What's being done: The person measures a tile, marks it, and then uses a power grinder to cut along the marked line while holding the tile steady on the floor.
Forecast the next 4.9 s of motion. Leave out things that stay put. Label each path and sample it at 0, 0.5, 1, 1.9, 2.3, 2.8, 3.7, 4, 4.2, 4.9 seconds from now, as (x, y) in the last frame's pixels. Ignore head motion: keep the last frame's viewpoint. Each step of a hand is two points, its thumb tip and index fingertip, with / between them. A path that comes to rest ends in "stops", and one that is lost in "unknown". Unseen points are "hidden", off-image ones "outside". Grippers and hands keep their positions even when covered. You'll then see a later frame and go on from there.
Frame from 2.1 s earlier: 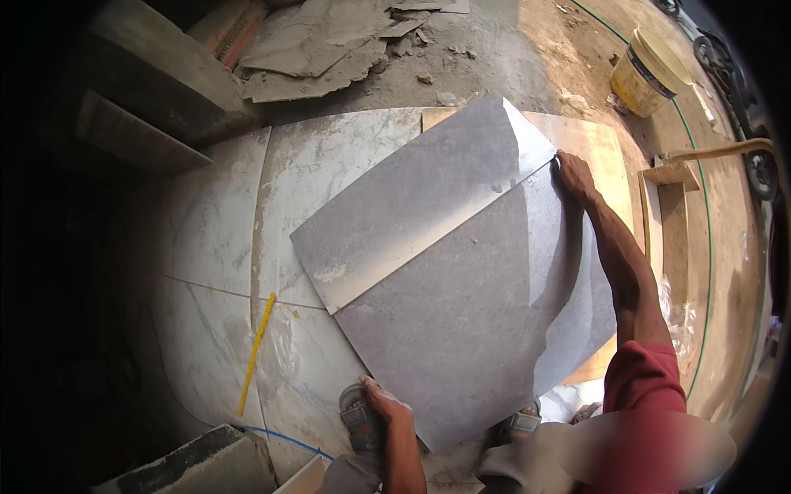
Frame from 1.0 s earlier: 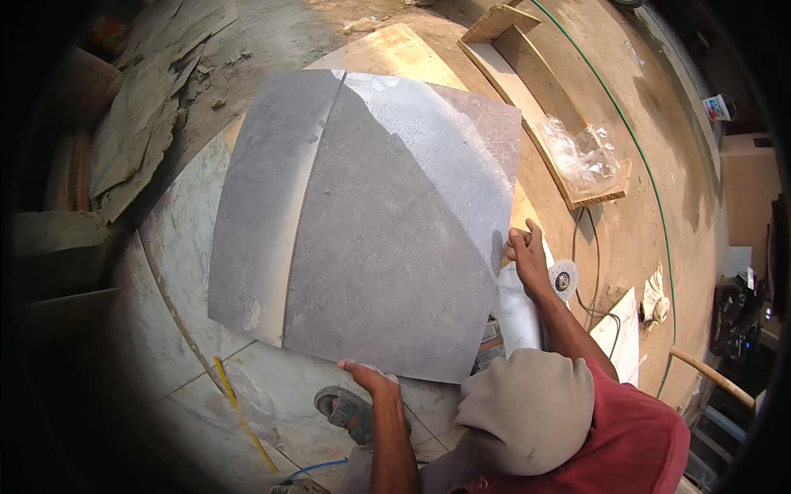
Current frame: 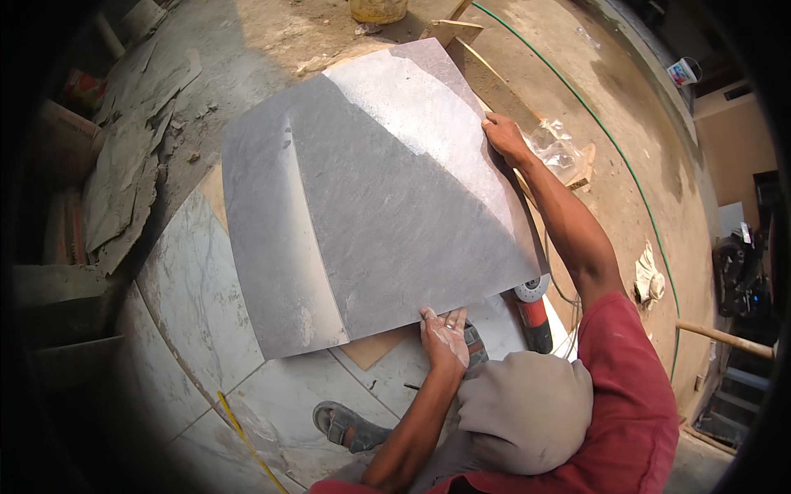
large grey tile: (377, 198) (367, 171) (368, 179) (374, 184) (365, 199) (363, 193) (331, 206) (323, 205) stops
left hand: (422, 309)/(426, 307) (445, 266)/(461, 272) (304, 277)/(302, 275) (287, 307)/(312, 321) (302, 338)/(328, 349) (307, 323)/(315, 328) (278, 252)/(268, 245) (283, 252)/(275, 245) (270, 244)/(261, 238) (269, 244)/(264, 239)
right hand: (485, 122)/(483, 126) (481, 102)/(477, 96) (481, 114)/(477, 109) (479, 99)/(484, 121) (460, 105)/(467, 125) (457, 104)/(468, 99) (341, 237)/(339, 211) (334, 236)/(337, 204) (332, 229)/(334, 191) (324, 215)/(333, 178)

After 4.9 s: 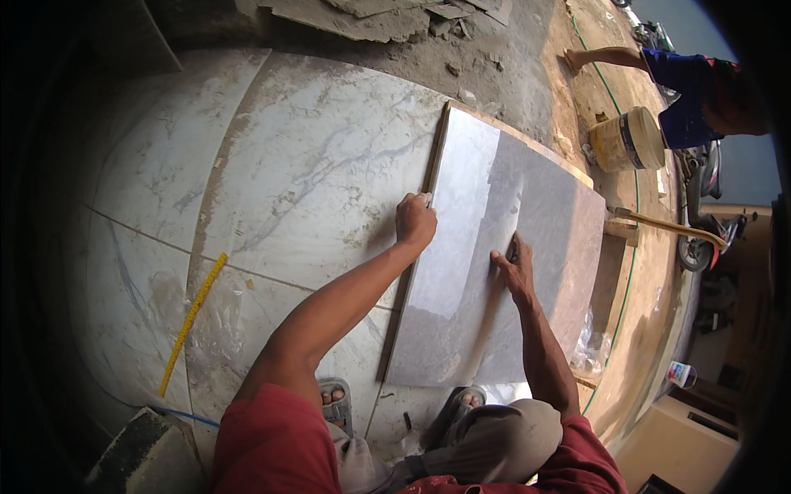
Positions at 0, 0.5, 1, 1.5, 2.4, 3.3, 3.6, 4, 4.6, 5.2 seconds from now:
large grey tile: (507, 247) (507, 247) (504, 249) (502, 265) (513, 291) (509, 295) (510, 292) (507, 289) stops
left hand: (431, 211)/(427, 199) (427, 211)/(429, 200) (427, 209)/(428, 199) (420, 233)/(416, 226) (378, 340)/(374, 339) (382, 346)/(381, 345) stops
right hand: (494, 252)/(514, 234) (494, 254)/(515, 235) (492, 252)/(505, 233) (475, 348)/(495, 319) (453, 378)/(473, 357) (466, 374)/(473, 363) stops

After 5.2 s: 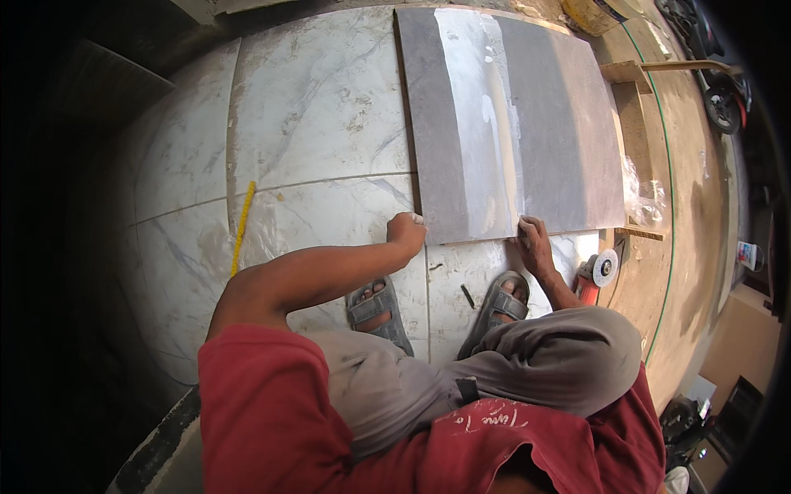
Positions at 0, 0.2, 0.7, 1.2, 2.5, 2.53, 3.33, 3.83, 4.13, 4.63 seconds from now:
large grey tile: (517, 126) (512, 122) (509, 121) (510, 123) (494, 97) (495, 96) (499, 101) (502, 101) (501, 103) (499, 113)
left hand: (422, 229)/(421, 226) (423, 237)/(421, 231) (420, 228)/(420, 224) (420, 229)/(421, 230) (418, 53)/(406, 40) (417, 50)/(406, 37) (421, 11)/(419, 12) (468, 17)/(468, 16) (459, 12)/(452, 13) (405, 41)/(396, 33)
right hand: (516, 238)/(520, 219) (509, 242)/(519, 217) (507, 242)/(518, 211) (509, 241)/(520, 210) (478, 84)/(494, 64) (478, 84)/(494, 64) (473, 86)/(489, 66) (468, 86)/(484, 66) (467, 86)/(485, 65) (468, 79)/(484, 61)

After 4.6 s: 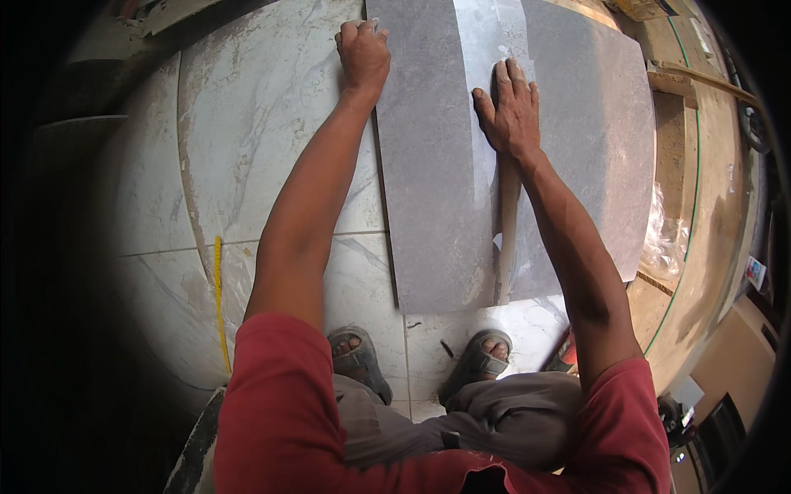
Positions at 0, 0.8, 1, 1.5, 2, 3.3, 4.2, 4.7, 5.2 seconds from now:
large grey tile: (513, 142) (535, 195) (531, 201) (528, 205) (531, 210) (529, 180) (534, 188) (530, 187) (535, 197)
left hand: (386, 32)/(374, 21) (427, 295)/(444, 279) (422, 291)/(440, 275) (397, 289)/(415, 270) (397, 297)/(389, 283) (401, 260)/(400, 261) (399, 257)/(400, 258) (394, 258)/(397, 256) (399, 276)/(399, 268)
right hand: (475, 91)/(500, 62) (487, 238)/(487, 215) (490, 294)/(491, 272) (493, 288)/(492, 273) (498, 287)/(498, 273) (507, 284)/(506, 269) (501, 286)/(501, 275) (498, 283)/(501, 267) (501, 283)/(500, 269)

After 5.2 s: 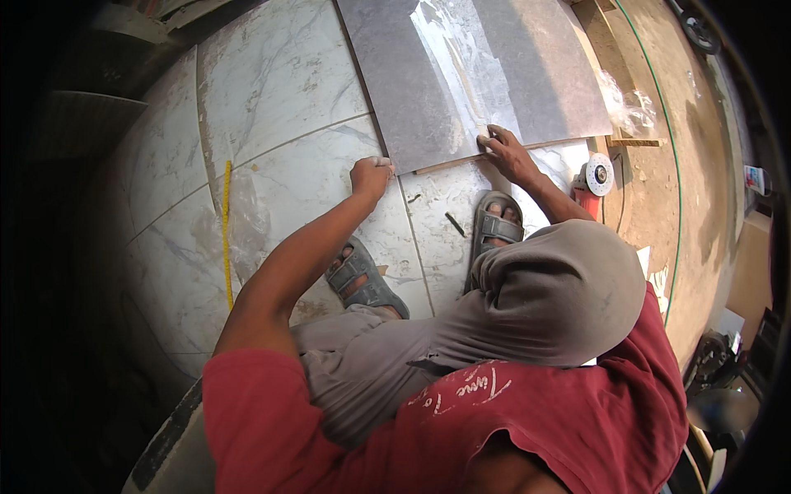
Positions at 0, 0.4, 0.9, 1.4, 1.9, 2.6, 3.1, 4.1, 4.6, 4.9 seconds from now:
left hand: (392, 167)/(391, 164) (398, 167)/(391, 166) (387, 121)/(379, 113) (374, 83)/(362, 70) (363, 29)/(349, 18) outside outside outside (354, 13)/(348, 15) (367, 41)/(360, 45)
right hand: (487, 155)/(479, 138) (488, 158)/(482, 139) (485, 167)/(483, 151) (454, 117)/(457, 83) (418, 60)/(426, 23) (405, 23)/outside outside outside outside (447, 15)/(450, 9)

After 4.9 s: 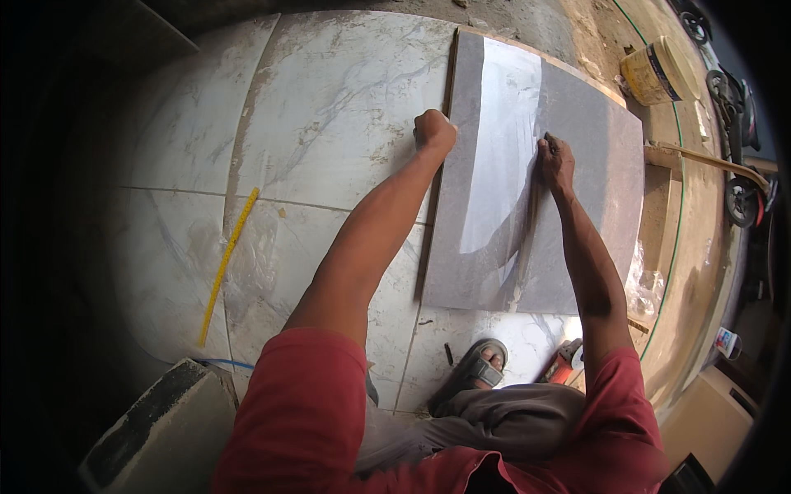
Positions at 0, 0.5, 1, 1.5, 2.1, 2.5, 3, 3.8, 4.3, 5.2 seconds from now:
large grey tile: (541, 173) (545, 180) (540, 185) (540, 188) (527, 187) stops
left hand: (455, 128)/(446, 127) (436, 228)/(426, 227) (424, 271)/(416, 274) (422, 246)/(415, 232) (453, 190)/(458, 163) (493, 170)/(488, 140) unknown
right hand: (544, 141)/(548, 133) (515, 279)/(525, 255) (503, 301)/(515, 283) (499, 303)/(512, 286) (483, 344)/(501, 324) (472, 306)/(479, 272) (505, 194)/(499, 159) (506, 152)/(516, 126) (501, 368)/(507, 348) (534, 379)/(569, 381)

